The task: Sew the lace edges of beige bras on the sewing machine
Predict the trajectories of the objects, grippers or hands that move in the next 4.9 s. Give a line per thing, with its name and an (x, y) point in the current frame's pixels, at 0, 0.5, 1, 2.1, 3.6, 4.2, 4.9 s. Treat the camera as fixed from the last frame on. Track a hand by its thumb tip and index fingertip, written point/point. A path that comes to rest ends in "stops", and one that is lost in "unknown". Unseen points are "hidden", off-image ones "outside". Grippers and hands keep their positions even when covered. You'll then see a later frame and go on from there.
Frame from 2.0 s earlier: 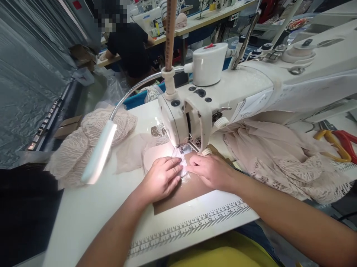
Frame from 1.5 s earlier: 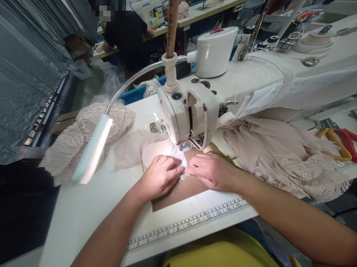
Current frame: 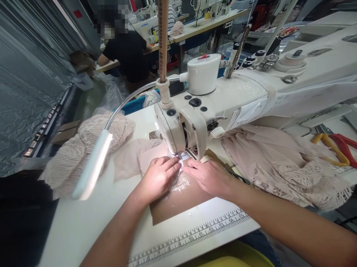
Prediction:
beige lace bra cup: (158, 158) (155, 155) (158, 162) (172, 180) (164, 168) (160, 161) (152, 158)
left hand: (174, 173)/(182, 165) (171, 169)/(178, 162) (176, 176)/(175, 163) (182, 180)/(182, 163) (178, 175)/(182, 165) (171, 173)/(181, 165) (167, 167)/(173, 157)
right hand: (196, 171)/(187, 172) (195, 166)/(183, 164) (196, 164)/(186, 164) (195, 169)/(190, 170) (190, 174)/(193, 179) (189, 174)/(190, 176) (187, 174)/(182, 168)

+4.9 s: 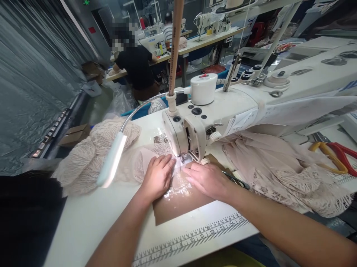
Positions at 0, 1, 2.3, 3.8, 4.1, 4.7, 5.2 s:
beige lace bra cup: (156, 160) (174, 203) (175, 224) (180, 209) (185, 196) (182, 202) (176, 192)
metal thread snips: (234, 180) (221, 173) (187, 187) (200, 183) (204, 169) (198, 182) (195, 180)
left hand: (170, 170)/(176, 160) (170, 186)/(168, 165) (179, 195)/(182, 195) (170, 182)/(171, 183) (174, 183)/(172, 172) (181, 183)/(185, 178) (178, 180)/(183, 165)
right hand: (189, 177)/(184, 171) (235, 178)/(219, 170) (181, 188)/(175, 188) (195, 182)/(200, 186) (197, 170)/(198, 171) (196, 177)/(191, 180) (195, 178)/(186, 170)

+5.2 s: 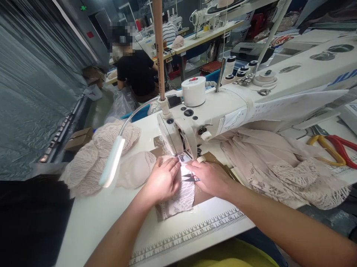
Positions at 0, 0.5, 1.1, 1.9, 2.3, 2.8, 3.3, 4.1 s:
beige lace bra cup: (176, 190) (174, 185) (169, 179) (169, 174) (165, 170) (165, 170) (163, 168) (179, 211)
metal thread snips: (194, 178) (194, 179) (194, 182) (192, 176) (193, 181) (191, 178) (193, 174) (188, 209)
left hand: (178, 179)/(182, 164) (176, 177)/(183, 166) (173, 173)/(179, 162) (170, 174)/(180, 164) (175, 177)/(185, 169) (176, 174)/(182, 165) (178, 182)/(174, 167) unknown
right hand: (194, 176)/(185, 168) (194, 178)/(185, 170) (196, 177)/(184, 174) (194, 173)/(184, 165) (198, 178)/(187, 174) (194, 174)/(184, 166) (195, 172)/(183, 165) (195, 201)/(183, 203)

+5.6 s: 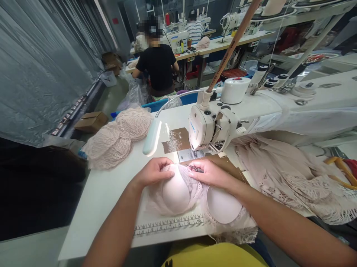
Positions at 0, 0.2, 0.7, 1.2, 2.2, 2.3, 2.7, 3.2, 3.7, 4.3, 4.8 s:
beige lace bra cup: (176, 191) (177, 193) (181, 197) (180, 198) (179, 197) (178, 194) (177, 190) (178, 190) (181, 191) (184, 193) (185, 194)
metal thread snips: (197, 169) (197, 169) (197, 168) (196, 168) (197, 167) (196, 168) (201, 167) (202, 169) (190, 168) stops
left hand: (175, 173)/(174, 170) (178, 173)/(177, 170) (185, 175)/(182, 173) (187, 174)/(186, 175) (187, 172)/(188, 174) (185, 170)/(185, 172) (178, 164)/(179, 167) (182, 169)/(181, 169) (182, 164)/(187, 164) (185, 167)/(191, 167) (186, 167)/(193, 167)
right hand: (188, 173)/(188, 174) (188, 173)/(190, 173) (187, 170)/(192, 176) (193, 164)/(185, 160) (192, 169)/(189, 167) (192, 172)/(188, 165) (194, 173)/(196, 173) (195, 171)/(195, 174) (195, 172)/(187, 161) (194, 170)/(189, 159) (193, 170)/(188, 159)

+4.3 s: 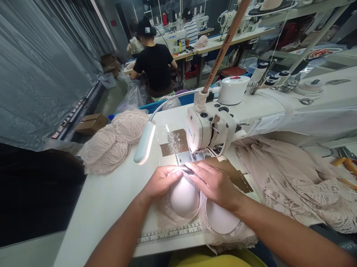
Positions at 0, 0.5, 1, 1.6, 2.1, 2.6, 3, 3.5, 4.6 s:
beige lace bra cup: (183, 198) (184, 199) (185, 199) (182, 205) (181, 206) (179, 202) (179, 200) (181, 202) (181, 203)
metal thread snips: (189, 171) (188, 171) (188, 172) (197, 175) (198, 175) (194, 175) (194, 174) (194, 173) (191, 172)
left hand: (182, 172)/(189, 171) (183, 173)/(191, 171) (184, 174)/(192, 174) (180, 178)/(186, 176) (186, 178)/(184, 174) (183, 174)/(187, 176) (182, 173)/(187, 171) (184, 174)/(188, 175) (184, 174)/(186, 179)

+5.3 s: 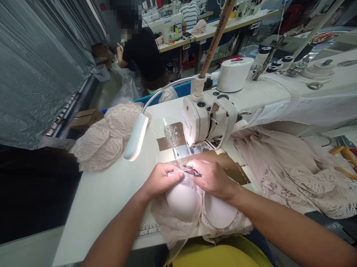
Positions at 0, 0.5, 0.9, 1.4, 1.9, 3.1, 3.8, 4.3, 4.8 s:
beige lace bra cup: (180, 203) (181, 204) (175, 205) (176, 205) (175, 201) (181, 187) (185, 175) (186, 170) (183, 166)
metal thread snips: (192, 171) (191, 175) (187, 202) (193, 173) hidden (227, 155) stops
left hand: (184, 174)/(182, 181) (184, 176)/(182, 181) (180, 174)/(176, 179) (173, 166)/(166, 174) (169, 161)/(170, 165) (175, 165)/(180, 155) (189, 174)/(190, 160) (186, 170)/(191, 153) (181, 167)/(192, 153)
right hand: (189, 171)/(192, 175) (190, 173)/(194, 179) (189, 197)/(187, 200) (186, 181)/(177, 175) (181, 167)/(175, 164) (195, 178)/(203, 182) (197, 170)/(196, 165) (196, 170)/(196, 161) (198, 167)/(197, 162)

